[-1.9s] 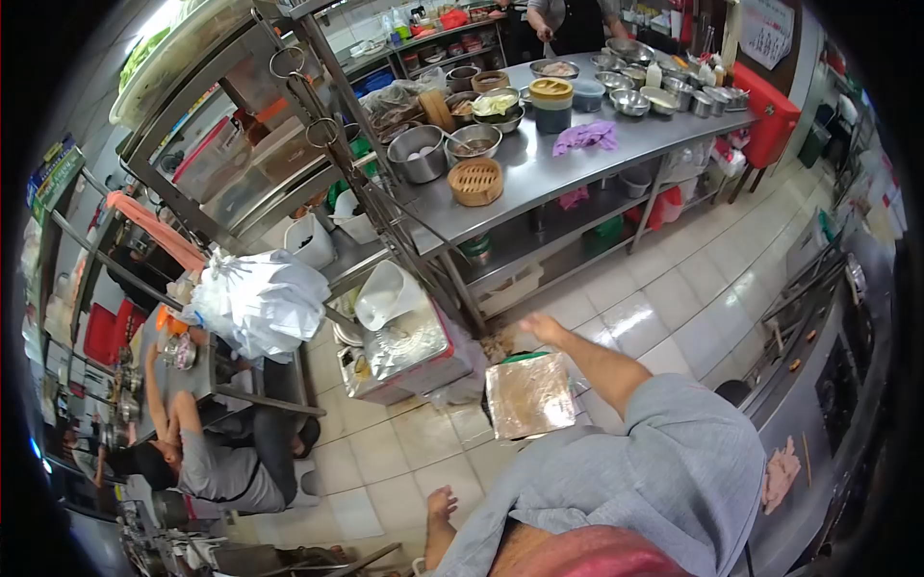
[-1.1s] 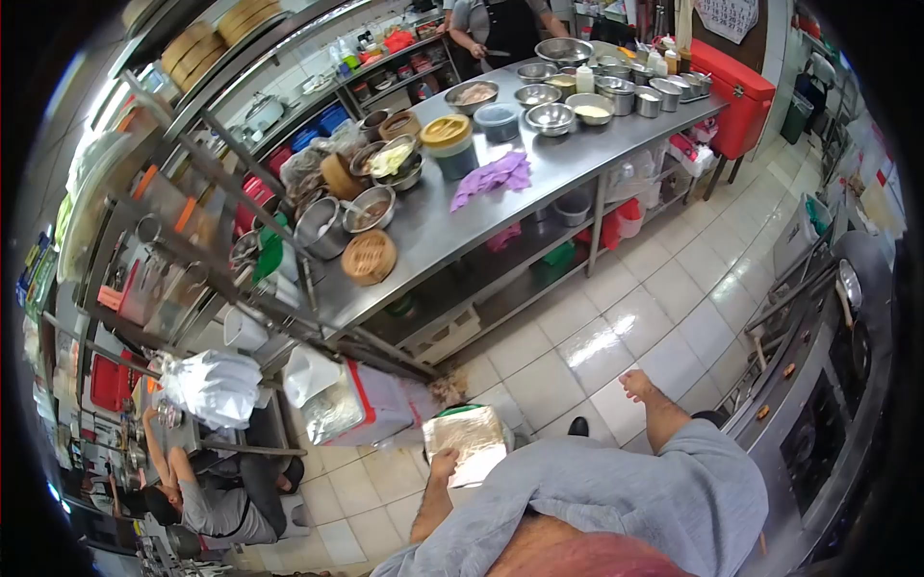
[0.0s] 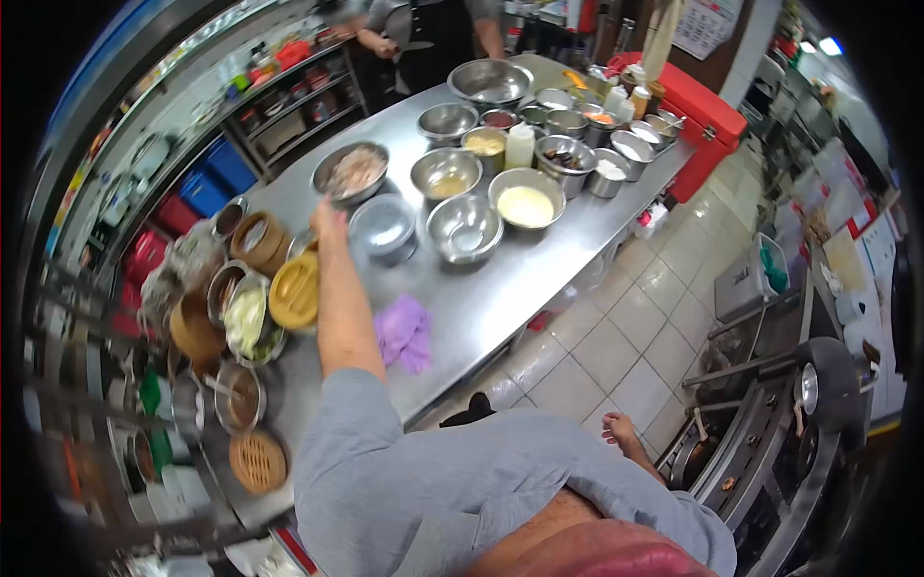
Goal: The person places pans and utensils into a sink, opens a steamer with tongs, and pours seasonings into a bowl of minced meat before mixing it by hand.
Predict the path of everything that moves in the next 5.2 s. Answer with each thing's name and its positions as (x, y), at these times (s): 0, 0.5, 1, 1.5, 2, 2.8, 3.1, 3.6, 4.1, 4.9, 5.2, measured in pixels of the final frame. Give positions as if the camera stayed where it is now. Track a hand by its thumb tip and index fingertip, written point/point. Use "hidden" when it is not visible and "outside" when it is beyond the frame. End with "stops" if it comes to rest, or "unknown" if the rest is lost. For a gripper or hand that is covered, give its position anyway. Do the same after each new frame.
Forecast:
steel bowl of minced meat: (351, 172) (353, 170) (346, 156) (486, 201) (545, 272) (558, 273) (555, 274) (552, 273) (591, 255) (622, 298) (626, 329)
translucent squeeze bottle: (624, 113) (624, 113) (624, 113) (618, 100) (625, 73) (553, 209) (549, 205) (575, 223) (588, 199) (625, 97) (625, 102)
left hand: (327, 193)/(324, 203) (339, 197)/(338, 194) (332, 199)/(322, 200) (502, 274)/(471, 276) (570, 320)/(535, 333) (574, 306)/(538, 329) (562, 305)/(536, 320) (562, 304)/(537, 315) (612, 290)/(585, 293) (647, 328)/(619, 338) (652, 351)/(626, 362)
right hand: (605, 419)/(603, 417) (665, 340)/(663, 337) (645, 111)/(649, 106) (614, 109)/(623, 104) (623, 87)/(617, 72) (557, 193)/(542, 199) (562, 190)/(545, 197) (579, 202)/(568, 208) (608, 202)/(583, 186) (620, 101)/(621, 84) (623, 106)/(626, 92)

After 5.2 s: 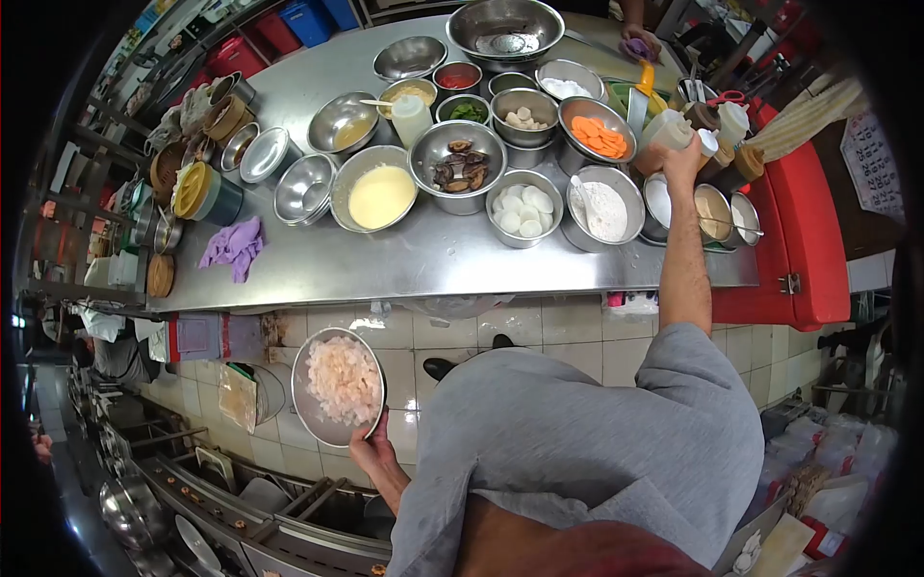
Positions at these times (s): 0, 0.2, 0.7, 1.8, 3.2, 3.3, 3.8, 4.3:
steel bowl of minced meat: (338, 385) (339, 387) (361, 369) (382, 373) (362, 389) (373, 387) (456, 364) (468, 377)
brown sauce squeeze bottle: (739, 170) (739, 170) (739, 170) (754, 154) (408, 379) (411, 360) (553, 345) (742, 133)
left hand: (366, 426)/(358, 408) (367, 426)/(358, 408) (387, 412)/(381, 395) (404, 422)/(397, 406) (373, 436)/(347, 407) (382, 435)/(354, 406) (466, 429)/(448, 395) (478, 437)/(456, 409)
right hand: (654, 143)/(679, 127) (653, 138)/(680, 121) (655, 150)/(675, 133) (735, 149)/(757, 136) (419, 386)/(394, 372) (428, 365)/(402, 349) (576, 365)/(547, 326) (722, 137)/(734, 114)

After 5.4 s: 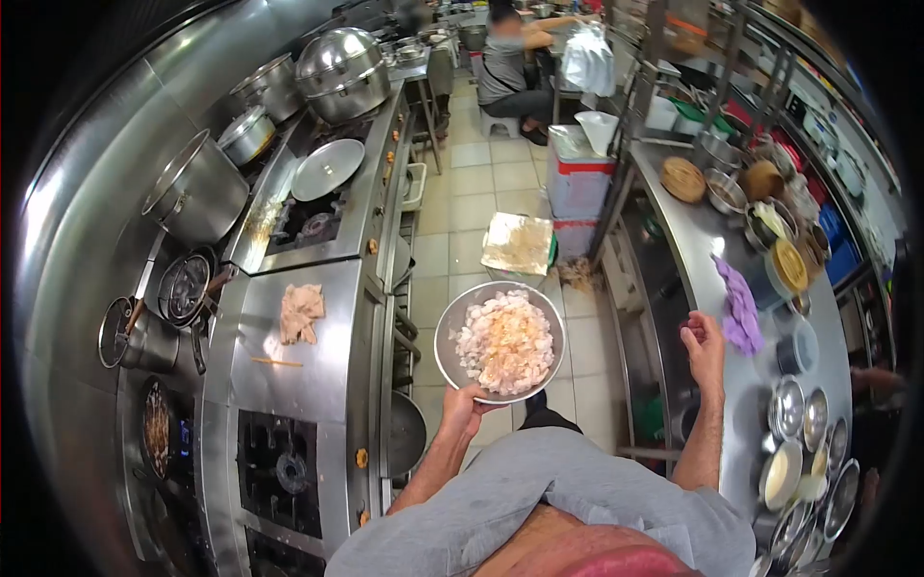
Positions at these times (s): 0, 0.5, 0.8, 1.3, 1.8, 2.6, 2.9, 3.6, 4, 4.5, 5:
steel bowl of minced meat: (500, 342) (422, 207) (410, 157) (421, 112) (446, 70) (469, 42) (476, 40) (524, 48) (523, 62) (511, 84) (470, 133)
left hand: (486, 393)/(478, 365) (418, 246)/(415, 237) (398, 185)/(395, 180) (408, 132)/(406, 131) (434, 82)/(438, 85) (462, 52)/(463, 53) (467, 49)/(467, 50) (506, 51)/(517, 53) (510, 59)/(524, 64) (505, 75)/(519, 85) (477, 118)/(488, 131)
right hand: (687, 330)/(691, 315) (506, 160)/(504, 152) (455, 138)/(455, 132) (472, 111)/(474, 108) (486, 78)/(490, 77) (519, 85)/(521, 84) (521, 70)/(524, 70) (526, 63)/(535, 66) (512, 54)/(528, 60) (502, 86)/(516, 85) (461, 133)/(481, 133)

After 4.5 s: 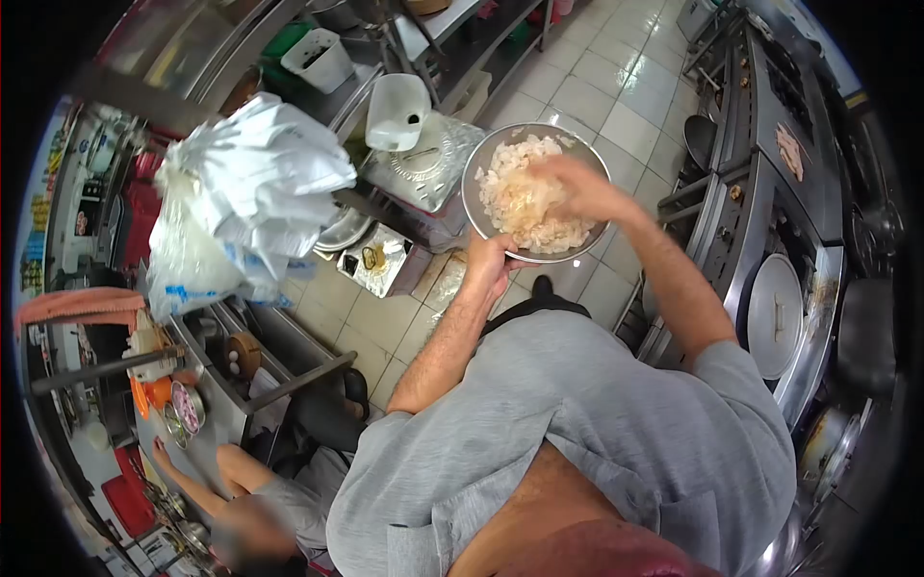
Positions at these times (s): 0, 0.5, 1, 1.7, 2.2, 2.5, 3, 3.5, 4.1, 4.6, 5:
steel bowl of minced meat: (536, 192) (678, 119) (691, 60) outside outside outside outside outside stops
left hand: (516, 244)/(501, 203) (661, 137)/(650, 115) (688, 72)/(668, 53) outside outside outside outside outside outside stops
right hand: (553, 213)/(529, 179) (686, 137)/(663, 111) (689, 68)/(697, 57) outside outside outside outside outside outside outside outside

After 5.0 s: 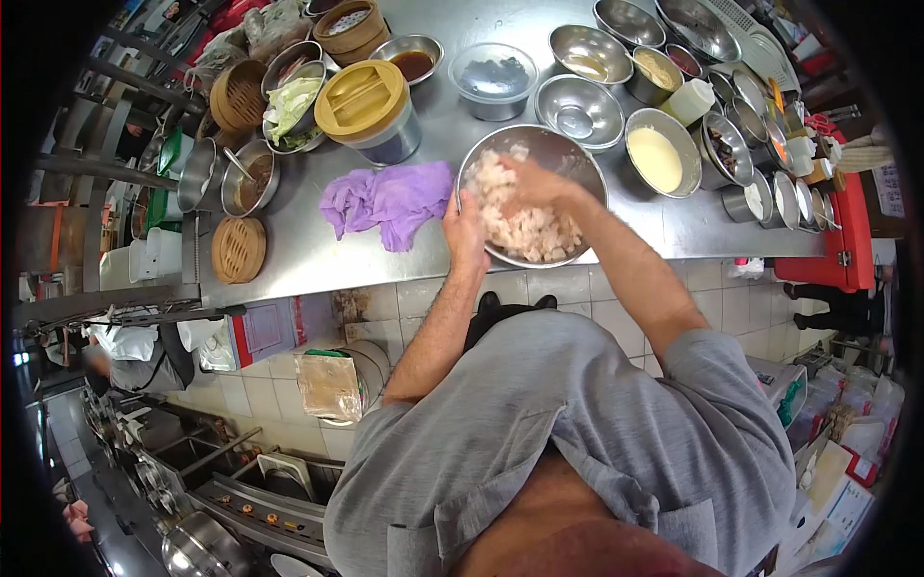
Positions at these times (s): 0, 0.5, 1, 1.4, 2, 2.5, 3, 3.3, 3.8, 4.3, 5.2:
left hand: (465, 191)/(473, 179) (468, 197)/(467, 186) (468, 202)/(462, 187) (467, 205)/(470, 196) (466, 198)/(467, 187) (479, 211)/(466, 197) (462, 205)/(463, 188) (462, 200)/(460, 184) unknown
right hand: (503, 204)/(496, 159) (528, 217)/(501, 188) (544, 203)/(535, 151) (509, 210)/(496, 176) (521, 186)/(506, 165) (532, 206)/(550, 160) (533, 238)/(500, 208) (505, 207)/(482, 163) (499, 216)/(478, 191) (535, 221)/(505, 191) (506, 176)/(510, 154)

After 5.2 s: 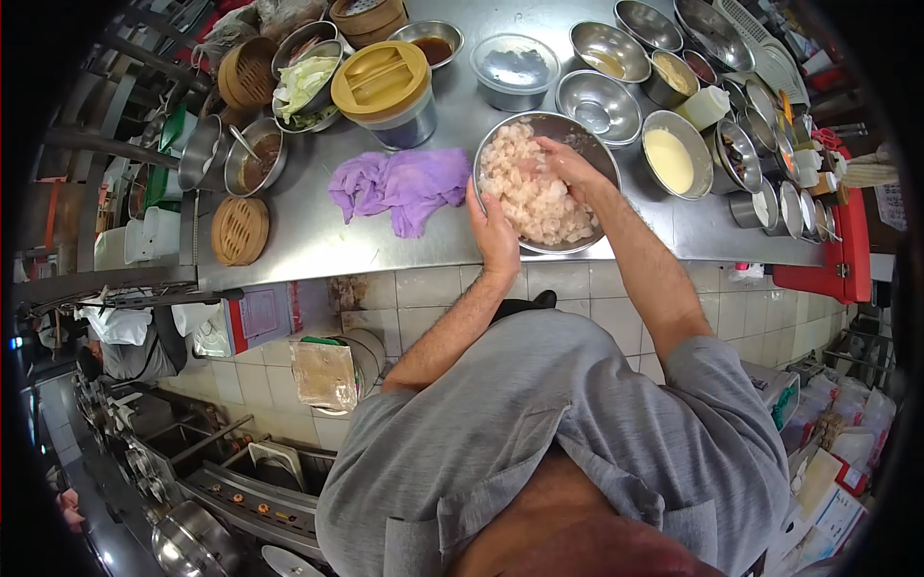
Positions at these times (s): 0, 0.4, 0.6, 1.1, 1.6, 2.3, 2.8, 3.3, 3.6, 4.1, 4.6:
left hand: (485, 193)/(479, 177) (487, 194)/(476, 176) (491, 195)/(476, 175) (492, 197)/(475, 181) (507, 212)/(481, 202) (551, 219)/(518, 228) (559, 217)/(521, 228) (555, 219)/(520, 231) (564, 213)/(526, 229) (546, 223)/(512, 239) (540, 232)/(497, 244)
right hand: (525, 167)/(528, 145) (554, 207)/(528, 188) (551, 176)/(522, 164) (568, 163)/(551, 148) (775, 98)/(772, 90) (754, 110)/(747, 108) (753, 110)/(743, 103) (752, 120)/(738, 108) (753, 114)/(740, 99) (760, 85)/(748, 72) (646, 76)/(616, 63)

